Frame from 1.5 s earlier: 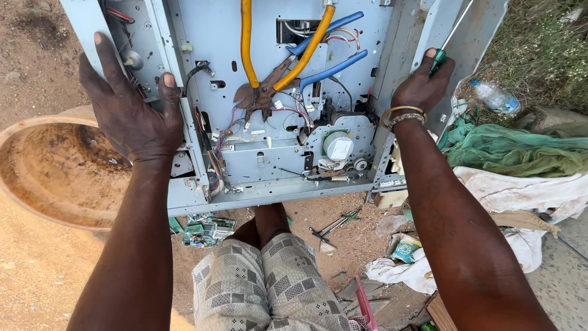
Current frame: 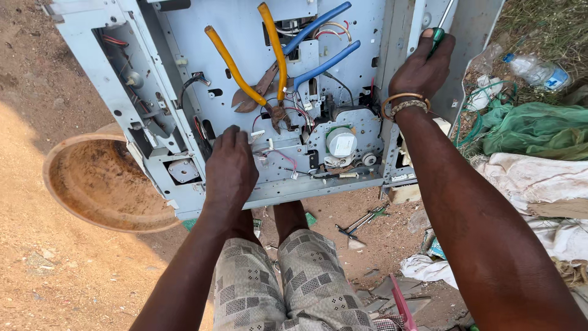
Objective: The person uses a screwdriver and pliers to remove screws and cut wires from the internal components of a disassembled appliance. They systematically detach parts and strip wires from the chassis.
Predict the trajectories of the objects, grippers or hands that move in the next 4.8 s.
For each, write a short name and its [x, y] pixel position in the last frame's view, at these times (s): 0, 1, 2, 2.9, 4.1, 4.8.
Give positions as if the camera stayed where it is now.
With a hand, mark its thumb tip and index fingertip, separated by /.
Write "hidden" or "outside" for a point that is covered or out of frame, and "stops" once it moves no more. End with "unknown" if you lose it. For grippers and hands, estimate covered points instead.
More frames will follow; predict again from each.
gray metal appliance chassis: [280, 87] [284, 87] [272, 79] [269, 84] [265, 79] [265, 78]
green-handled screwdriver: [439, 29] [433, 54] [448, 26] [449, 27] [449, 20] [338, 170]
left hand: [257, 156]/[250, 149] [312, 202]/[300, 197] [152, 124]/[142, 113] [153, 115]/[155, 101] [141, 80]/[123, 61] [73, 52]/[100, 54]
right hand: [434, 32]/[430, 43] [434, 37]/[432, 46] [440, 28]/[437, 39] [442, 28]/[438, 38] [442, 18]/[441, 31] [323, 172]/[342, 153]

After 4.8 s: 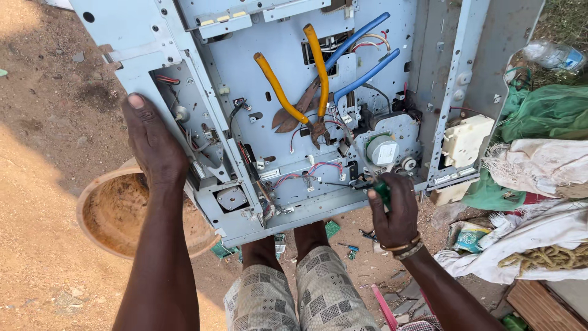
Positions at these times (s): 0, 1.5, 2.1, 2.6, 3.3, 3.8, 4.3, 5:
gray metal appliance chassis: [308, 101] [309, 102] [287, 78] [289, 76] [292, 70] [294, 79] [300, 119] [300, 119]
green-handled screwdriver: [375, 180] [305, 151] stops
blue-handled rusty snips: [322, 85] [404, 176] [208, 142] [192, 134] [205, 130] [262, 152] [331, 248] [363, 228]
left hand: [134, 97]/[148, 94] [146, 147]/[155, 139] [160, 149]/[168, 152] [163, 145]/[168, 150] [165, 144]/[173, 149] [165, 149]/[171, 151] [176, 144]/[171, 154] [182, 154]/[180, 162]
right hand: [370, 186]/[386, 165] [363, 252]/[356, 186] [281, 128]/[219, 111] [240, 111]/[196, 96] [255, 125]/[244, 81] [337, 176]/[322, 132] [335, 287]/[334, 269] [362, 264]/[360, 252]

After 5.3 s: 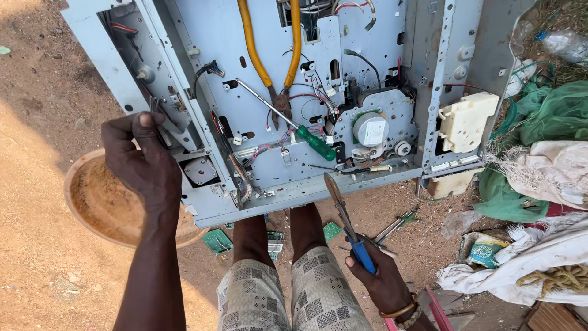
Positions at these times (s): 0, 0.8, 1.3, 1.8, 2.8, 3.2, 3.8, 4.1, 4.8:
blue-handled rusty snips: [345, 219] [182, 96] [175, 90] [270, 107] [333, 190] [314, 193] [202, 68] [207, 61] [316, 167]
red and orange wire bundle: [124, 28] [124, 28] hidden hidden hidden [131, 54] [126, 37] [138, 41] [138, 39]
left hand: [147, 110]/[151, 125] [148, 66]/[141, 67] [142, 66]/[136, 64] [90, 179]/[97, 178] [108, 46]/[111, 50] [107, 48]/[102, 45] [140, 47]/[142, 54] [145, 70]/[147, 67] [153, 80]/[132, 59]
right hand: [346, 259]/[351, 236] [248, 101]/[219, 58] [235, 98]/[214, 52] [316, 162]/[317, 109] [340, 234]/[342, 212] [324, 243]/[318, 218] [241, 140]/[245, 97] [252, 140]/[263, 117] [339, 231]/[328, 213]

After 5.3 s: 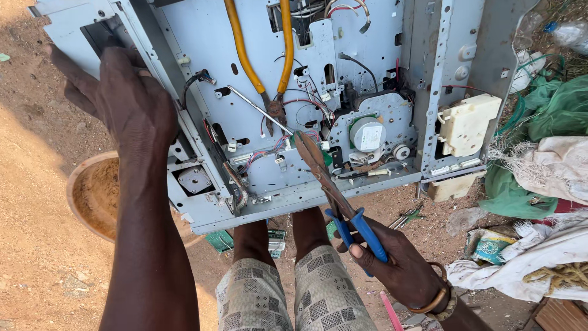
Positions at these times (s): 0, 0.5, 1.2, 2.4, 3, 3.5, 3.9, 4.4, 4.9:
gray metal appliance chassis: [294, 92] [294, 92] [267, 71] [274, 63] [267, 64] [268, 61] [271, 55] [277, 88] [277, 88]
blue-handled rusty snips: [330, 188] [268, 136] [139, 43] [91, 32] [101, 25] [160, 15] [246, 77] [264, 73] [281, 62]
red and orange wire bundle: [129, 52] [128, 48] [117, 56] [133, 48] [128, 44] [132, 51] [126, 42] [105, 69] [124, 80]
left hand: [130, 84]/[138, 72] [149, 94]/[151, 93] [140, 85]/[129, 54] [151, 81]/[134, 54] [153, 84]/[122, 45] [146, 80]/[131, 59] [126, 70]/[120, 51] [91, 69]/[94, 67] [118, 93]/[124, 102]
right hand: [353, 249]/[341, 224] [300, 207]/[298, 169] [199, 65]/[196, 23] [109, 36]/[139, 0] [150, 33]/outside [205, 36]/outside [274, 147]/[294, 146] [281, 130]/[305, 95] [286, 119]/[312, 87]

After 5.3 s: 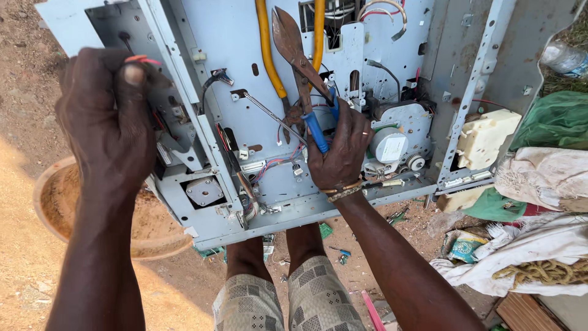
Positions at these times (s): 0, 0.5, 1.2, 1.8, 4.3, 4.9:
blue-handled rusty snips: [305, 74] [302, 77] [345, 111] [309, 164] [212, 133] [215, 127]
red and orange wire bundle: [140, 60] [160, 115] [139, 53] [74, 68] hidden hidden
left hand: [142, 67]/[148, 80] [156, 135]/[165, 145] [142, 60]/[141, 66] [83, 78]/[94, 74] unknown
right hand: [313, 133]/[346, 101] [314, 135]/[347, 100] [320, 158]/[345, 125] [282, 244]/[290, 193] [279, 200]/[278, 139] [283, 177]/[291, 140]

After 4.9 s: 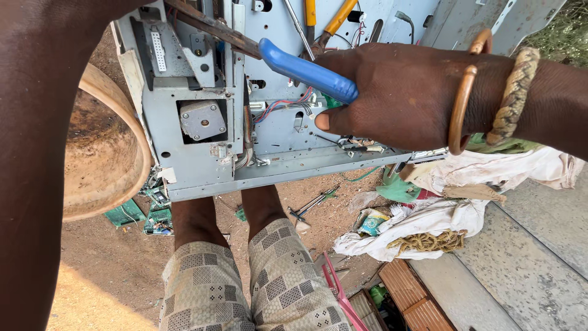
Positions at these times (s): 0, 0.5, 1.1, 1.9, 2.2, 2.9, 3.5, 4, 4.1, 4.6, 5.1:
gray metal appliance chassis: [331, 46] [331, 46] [331, 46] [331, 46] [331, 46] [331, 46] [331, 46] [353, 37] [356, 23] outside [360, 31]
blue-handled rusty snips: [234, 39] [348, 111] [419, 156] [315, 185] [343, 151] [354, 109] [352, 108] [358, 122] [357, 115] [337, 109] [291, 131]
right hand: [322, 119]/[323, 79] [374, 197]/[375, 184] [388, 215]/[381, 189] [324, 244]/[319, 221] [352, 181]/[379, 151] [369, 140]/[398, 119] [353, 142]/[385, 125] [331, 151]/[364, 143] [328, 147]/[363, 140] [314, 176]/[311, 149] [312, 201]/[318, 153]

